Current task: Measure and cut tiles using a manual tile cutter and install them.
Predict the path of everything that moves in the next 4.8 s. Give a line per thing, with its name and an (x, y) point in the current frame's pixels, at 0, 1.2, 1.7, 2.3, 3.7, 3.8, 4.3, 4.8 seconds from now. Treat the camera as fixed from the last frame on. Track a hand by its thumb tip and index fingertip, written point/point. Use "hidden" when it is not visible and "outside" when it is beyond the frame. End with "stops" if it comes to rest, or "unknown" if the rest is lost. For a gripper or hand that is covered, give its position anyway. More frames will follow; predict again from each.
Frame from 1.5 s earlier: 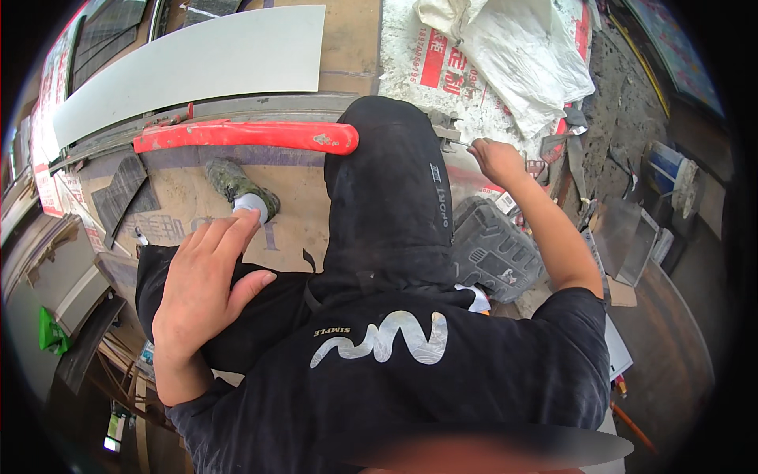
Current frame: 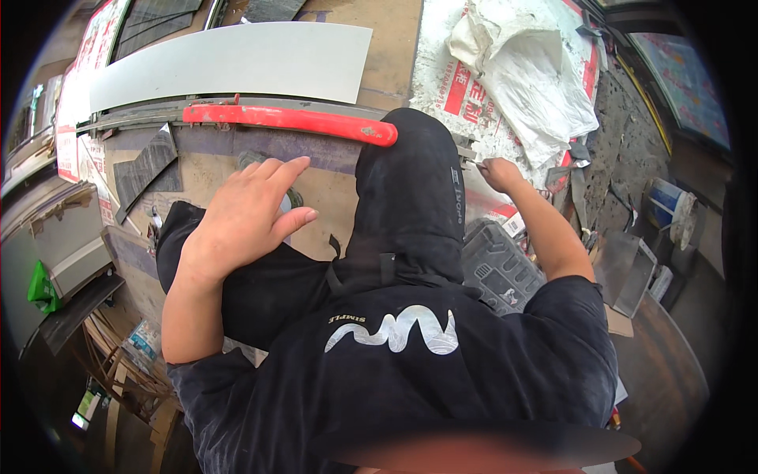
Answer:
long white tile: (231, 64) (231, 64) (231, 64) (231, 64) (206, 65) (203, 66) (199, 63) (197, 65)
red tile cutter handle: (291, 120) (235, 110) (421, 140) (504, 174) hidden hidden hidden hidden
left hand: (305, 215)/(304, 162) (308, 304)/(318, 256) (159, 83)/(166, 73) (180, 85)/(177, 81) (135, 134)/(153, 122) (132, 131)/(154, 116) (126, 127)/(155, 101) (134, 123)/(146, 97)
right hand: (481, 167)/(487, 171) (255, 118)/(261, 96) (435, 156)/(439, 138) (522, 167)/(519, 144) (324, 23)/(345, 30) (326, 21)/(346, 30) (334, 18)/(353, 30) (333, 24)/(356, 34)

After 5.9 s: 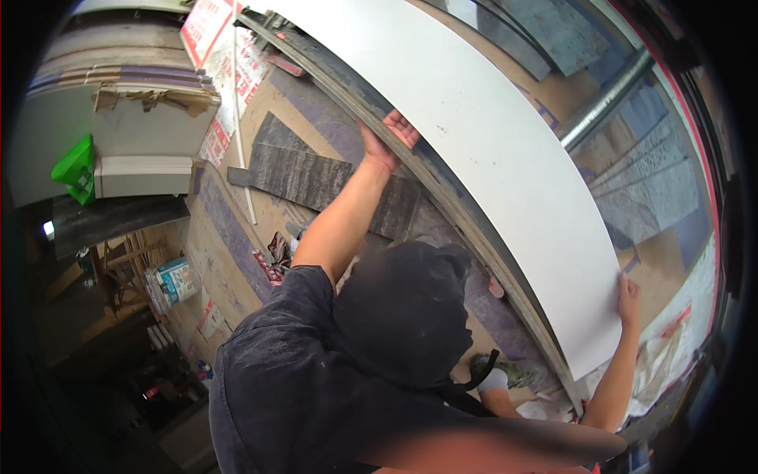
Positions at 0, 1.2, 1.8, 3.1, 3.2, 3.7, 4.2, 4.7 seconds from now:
long white tile: (491, 142) (474, 126) (469, 120) (453, 114) (451, 113) (454, 121) (445, 124) (469, 146)
right hand: (625, 274)/(621, 286) (583, 170)/(587, 191) (587, 175)/(593, 199) (591, 187)/(595, 210) (591, 187)/(595, 210) (594, 191)/(598, 215) (597, 192)/(600, 214) (596, 191)/(600, 204)

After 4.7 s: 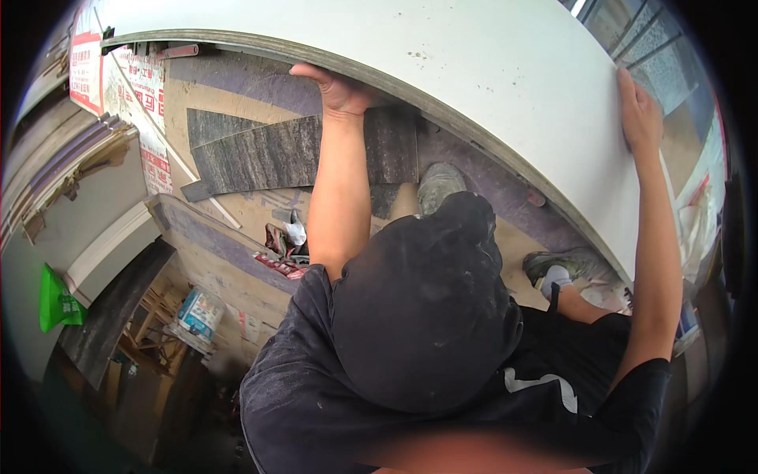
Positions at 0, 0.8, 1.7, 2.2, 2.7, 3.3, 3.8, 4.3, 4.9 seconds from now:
long white tile: (450, 41) (472, 69) (446, 46) (443, 46) (445, 47) (445, 44) (438, 30) stops
right hand: (621, 74)/(621, 83) (624, 72)/(622, 101) (626, 75)/(624, 86) unknown

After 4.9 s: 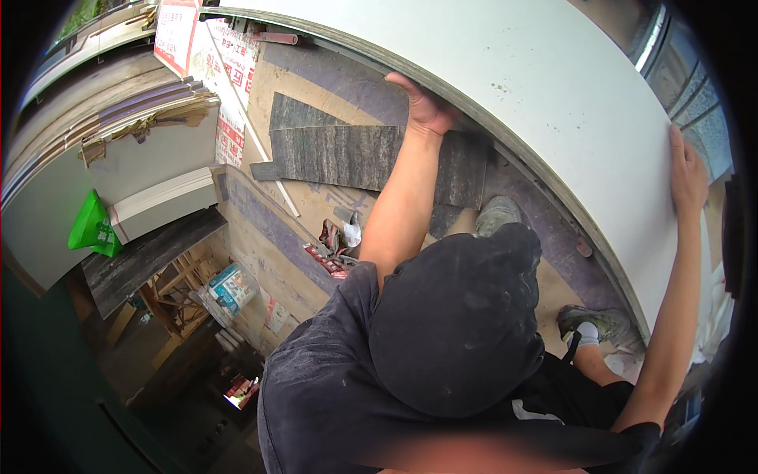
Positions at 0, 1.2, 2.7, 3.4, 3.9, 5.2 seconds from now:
long white tile: (515, 65) (524, 63) (529, 62) (529, 67) (532, 66) (536, 81)
left hand: (387, 82)/(444, 42) (390, 84)/(451, 41) (393, 83)/(451, 43) (391, 85)/(447, 41) (390, 84)/(452, 39) (390, 63)/(451, 53)

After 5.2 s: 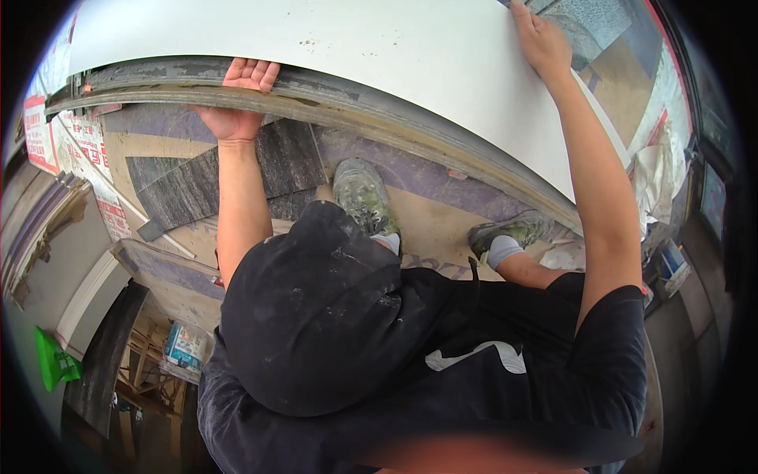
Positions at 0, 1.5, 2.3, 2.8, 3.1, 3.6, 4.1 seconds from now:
long white tile: (355, 30) (467, 62) (386, 41) stops
small metal wrench: hidden hidden hidden hidden hidden (537, 427) (574, 435)
left hand: (178, 101)/(248, 48) outside (584, 51)/(568, 37) (521, 298)/(513, 244) (403, 393)/(404, 360) (398, 407)/(374, 383) (481, 455)/(473, 448)
right hand: (518, 7)/(526, 26) (581, 245)/(586, 248) (589, 235)/(587, 238) (511, 296)/(508, 299) (495, 367)/(494, 367) (530, 434)/(522, 435) (556, 447)/(565, 447)

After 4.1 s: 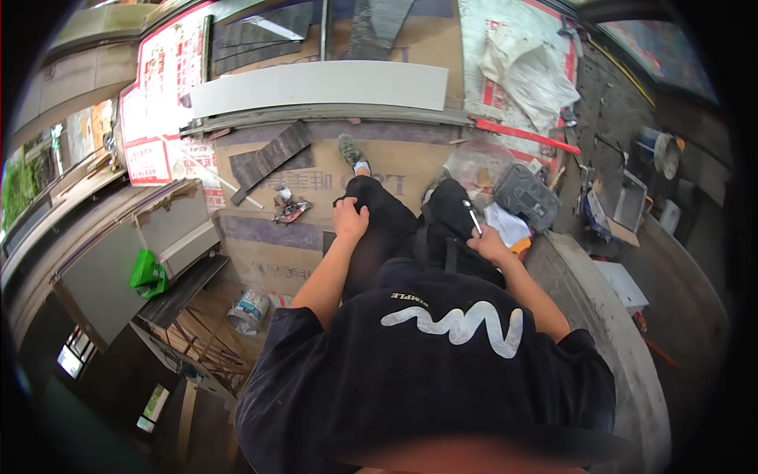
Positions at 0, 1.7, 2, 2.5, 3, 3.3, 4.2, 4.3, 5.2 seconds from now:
red tile cutter handle: (527, 135) (489, 133) (469, 130) (464, 135) stops
small metal wrench: (476, 223) (499, 119) (472, 115) (498, 128) (520, 141) (518, 138) (511, 131) (511, 130) hidden
left hand: (363, 207)/(355, 199) (508, 202)/(502, 203) (510, 204)/(505, 205) (509, 207)/(505, 206) (512, 200)/(508, 202) (513, 196)/(509, 199) (527, 183)/(524, 186) stops
right hand: (468, 242)/(481, 243) (505, 124)/(511, 128) (476, 122)/(479, 122) (499, 181)/(501, 183) (523, 148)/(520, 147) (524, 147)/(521, 148) (515, 135)/(516, 133) stops

